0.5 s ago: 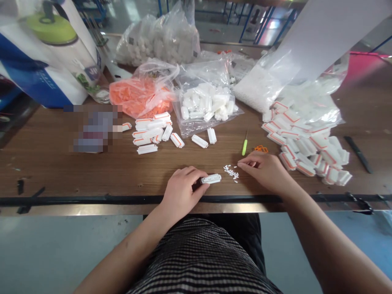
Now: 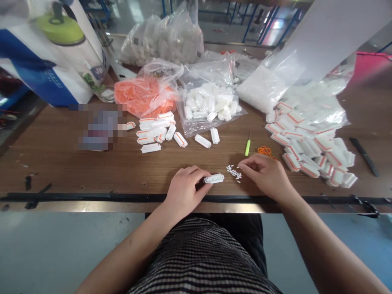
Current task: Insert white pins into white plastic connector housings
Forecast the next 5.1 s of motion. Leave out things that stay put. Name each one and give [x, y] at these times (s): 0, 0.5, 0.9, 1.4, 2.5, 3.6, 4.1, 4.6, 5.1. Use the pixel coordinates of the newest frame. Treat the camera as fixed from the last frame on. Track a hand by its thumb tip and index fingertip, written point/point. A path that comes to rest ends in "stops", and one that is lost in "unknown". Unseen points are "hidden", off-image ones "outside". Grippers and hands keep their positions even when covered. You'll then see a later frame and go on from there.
right hand: [238, 165]/[239, 170] [223, 173]/[223, 180] [222, 174]/[221, 179] [229, 175]/[224, 176] [245, 165]/[243, 170] [221, 180]/[217, 182] [234, 164]/[233, 169] [239, 164]/[238, 169] [237, 163]/[237, 171]

